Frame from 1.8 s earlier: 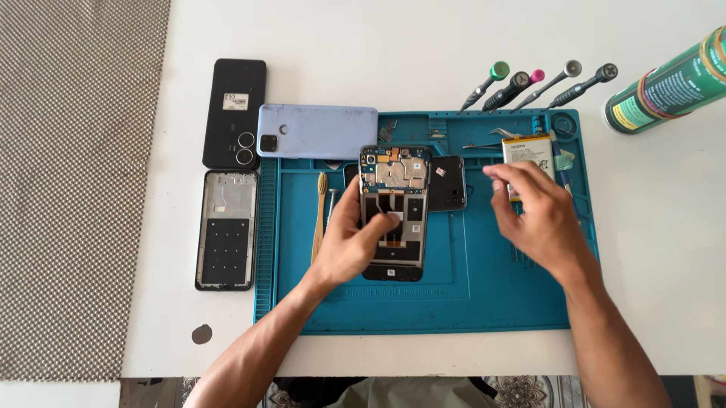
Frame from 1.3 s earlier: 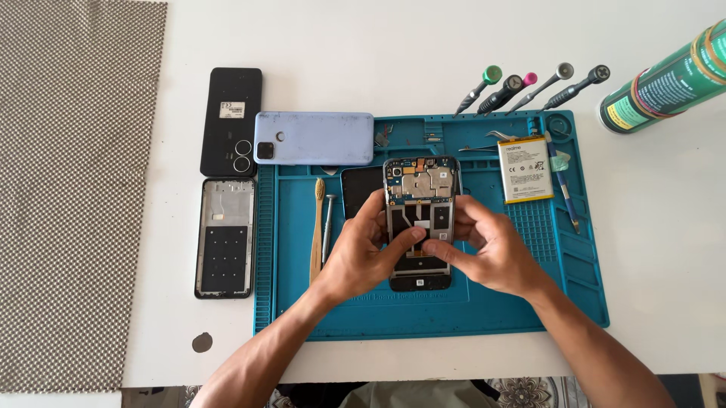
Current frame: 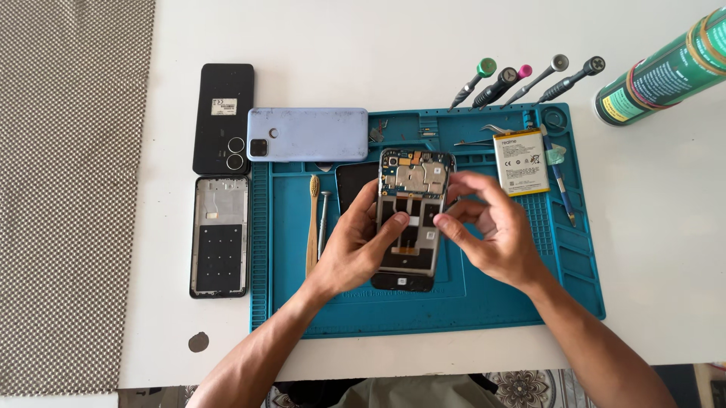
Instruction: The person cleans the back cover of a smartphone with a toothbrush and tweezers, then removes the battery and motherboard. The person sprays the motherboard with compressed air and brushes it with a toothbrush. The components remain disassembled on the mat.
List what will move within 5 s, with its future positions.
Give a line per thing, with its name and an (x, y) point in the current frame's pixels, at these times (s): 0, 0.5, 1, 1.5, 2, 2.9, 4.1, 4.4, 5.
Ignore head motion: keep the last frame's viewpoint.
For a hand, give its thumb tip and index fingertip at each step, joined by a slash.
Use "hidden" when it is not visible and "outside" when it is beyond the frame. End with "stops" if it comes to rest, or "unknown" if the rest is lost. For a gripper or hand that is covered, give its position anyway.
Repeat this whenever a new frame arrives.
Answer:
opened phone chassis: (410, 221) (374, 211) (386, 218) (403, 226) (401, 226) (405, 229) (395, 228) (404, 232) (417, 247)
phone motherboard: (414, 175) (370, 161) (391, 172) (410, 182) (407, 181) (414, 183) (402, 180) (414, 186) (434, 208)
blue pry tool: (560, 181) (582, 165) (596, 154) (491, 187) (482, 184) (478, 190) (573, 187) stops
left hand: (402, 220)/(401, 187) (375, 191)/(372, 181) (394, 206)/(383, 189) (396, 204)/(396, 197) (384, 199)/(393, 195) (386, 200)/(399, 197) (389, 217)/(393, 201) (396, 239)/(399, 210) (426, 260)/(415, 219)
right hand: (440, 226)/(449, 182) (539, 167)/(545, 155) (582, 162)/(606, 129) (473, 195)/(479, 185) (470, 190)/(472, 184) (465, 197)/(471, 189) (533, 163)/(589, 120) (450, 222)/(465, 174) (433, 235)/(447, 181)

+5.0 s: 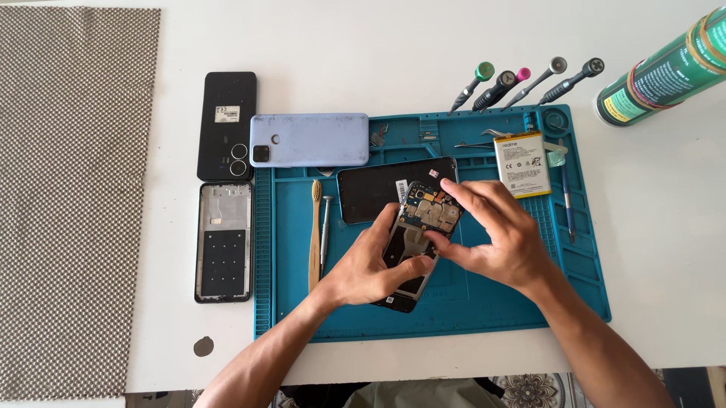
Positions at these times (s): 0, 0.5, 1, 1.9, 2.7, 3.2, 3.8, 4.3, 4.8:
opened phone chassis: (416, 249) (418, 252) (499, 239) (478, 194) (465, 191) (457, 207) (438, 208) (404, 199) (391, 191)
phone motherboard: (432, 211) (436, 212) (519, 181) (508, 152) (492, 152) (487, 182) (484, 186) (471, 193) (445, 161)
black phone screen with barcode sticker: (397, 189) (397, 189) (402, 189) (401, 138) (408, 120) stops
left hand: (425, 263)/(414, 222) (421, 233)/(419, 226) (389, 230)/(391, 206) (413, 187)/(404, 190) (468, 223)/(435, 166) (440, 251)/(432, 176) (429, 245)/(420, 171) (401, 248)/(391, 167) (396, 239)/(379, 159)
right hand: (432, 238)/(445, 183) (428, 240)/(447, 180) (525, 201)/(514, 167) (517, 169)/(517, 139) (495, 170)/(495, 136) (469, 200)/(497, 154) (464, 198)/(503, 161) (479, 202)/(480, 162) (492, 191)/(495, 158)

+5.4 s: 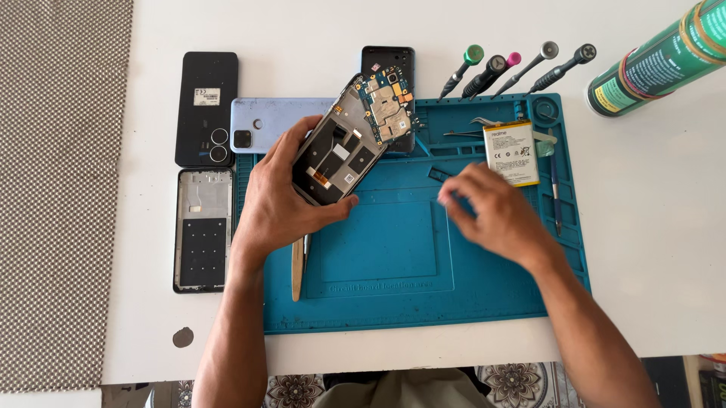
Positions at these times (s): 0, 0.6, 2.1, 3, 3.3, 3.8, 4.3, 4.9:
opened phone chassis: (338, 150) (351, 164) (387, 211) (404, 194) (406, 192) (387, 178) (390, 200) (386, 196)
phone motherboard: (388, 104) (405, 127) (440, 221) (447, 213) (446, 210) (454, 177) (474, 162) (461, 165)
left hand: (351, 203)/(320, 119) (358, 216)/(337, 130) (373, 259)/(381, 177) (411, 242)/(380, 177) (419, 232)/(386, 182) (398, 194)/(392, 164) (402, 203)/(384, 189) (400, 198)/(384, 184)
right hand: (445, 199)/(451, 196) (476, 178)/(484, 176) (455, 214)/(452, 200) (452, 204)/(457, 167) (454, 201)/(452, 175) (478, 172)/(475, 149) (497, 159)/(504, 133) (477, 166)/(486, 147)

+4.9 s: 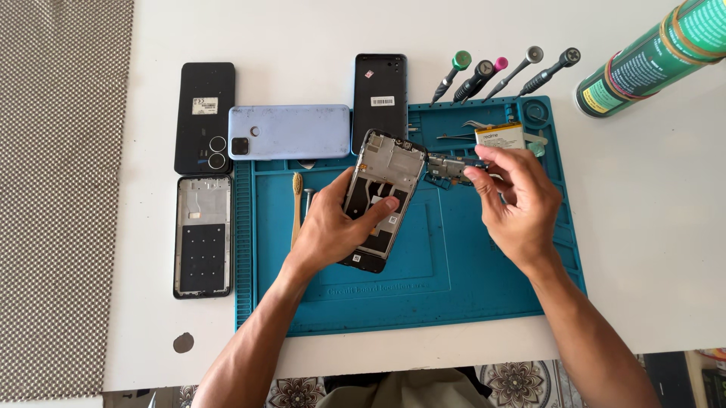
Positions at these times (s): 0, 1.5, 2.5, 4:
opened phone chassis: (381, 201) (321, 162) stops
phone motherboard: (454, 169) (435, 179) (425, 191) (424, 186)
green spray can: (655, 60) (655, 60) (655, 60) outside
left hand: (395, 202)/(380, 189) (365, 172)/(347, 137) (420, 215)/(419, 188) (421, 208)/(419, 194)
right hand: (470, 170)/(477, 150) (460, 177)/(457, 161) (451, 189)/(449, 172) (691, 24)/outside

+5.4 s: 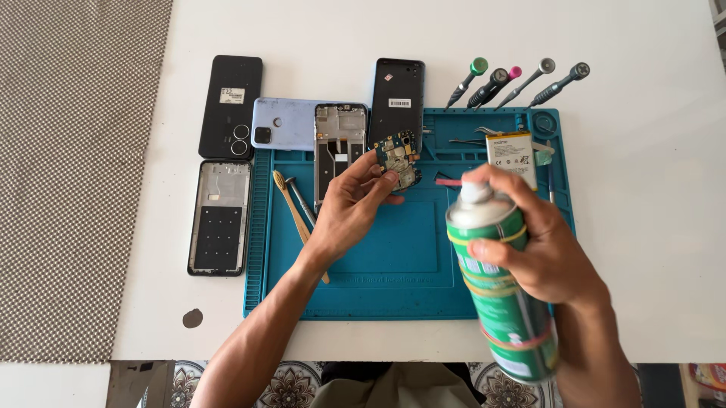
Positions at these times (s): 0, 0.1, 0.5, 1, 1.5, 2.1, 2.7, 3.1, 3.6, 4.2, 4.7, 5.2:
phone motherboard: (397, 161) (397, 161) (404, 167) (399, 162) (403, 167) (376, 178) (373, 174) (381, 180) (383, 181) (386, 184) (395, 191) (403, 197)
green spray can: (503, 283) (513, 299) (506, 263) (506, 287) (495, 270) (496, 263) (493, 286) (489, 280) (496, 280) (495, 279) (487, 280) (478, 282)
left hand: (394, 175)/(401, 157) (391, 176)/(401, 155) (398, 181)/(407, 158) (386, 176)/(398, 147) (389, 179)/(403, 158) (352, 156)/(412, 169) (342, 143)/(408, 148) (351, 146)/(416, 154) (353, 147)/(418, 155) (357, 150)/(421, 158) (369, 157)/(430, 169) (382, 164)/(441, 177)
right hand: (474, 250)/(470, 183) (477, 267)/(466, 200) (495, 234)/(510, 164) (477, 256)/(471, 193) (478, 248)/(485, 180) (491, 240)/(506, 171) (470, 261)/(467, 196) (474, 257)/(481, 188) (479, 257)/(484, 189) (477, 257)/(486, 189) (466, 257)/(472, 190) (450, 255)/(452, 191)

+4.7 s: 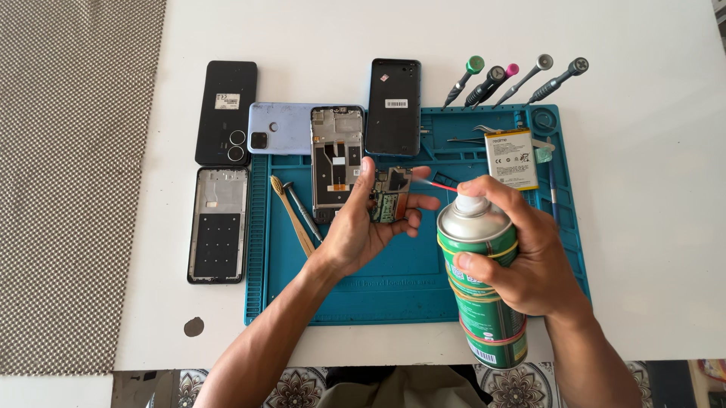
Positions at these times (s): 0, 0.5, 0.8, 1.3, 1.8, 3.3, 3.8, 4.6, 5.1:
phone motherboard: (390, 195) (399, 201) (400, 201) (400, 201) (402, 202) (387, 189) (384, 186) (382, 190) (396, 231)
green spray can: (484, 283) (476, 285) (473, 285) (476, 286) (472, 284) (675, 114) (669, 84) (617, 114) (617, 114)
left hand: (363, 162)/(426, 171) (375, 168)/(436, 180) (376, 169)/(438, 180) (373, 168)/(437, 181) (377, 168)/(439, 182) (359, 157)/(417, 166) (354, 156)/(411, 160) (353, 159)/(411, 167) (378, 182)/(427, 190)
right hand: (463, 260)/(467, 192) (447, 259)/(446, 194) (442, 259)/(444, 195) (440, 258)/(444, 195) (438, 256)/(442, 192) (707, 88)/outside (681, 65)/outside (487, 126)/(507, 114) (286, 219)/(303, 204)

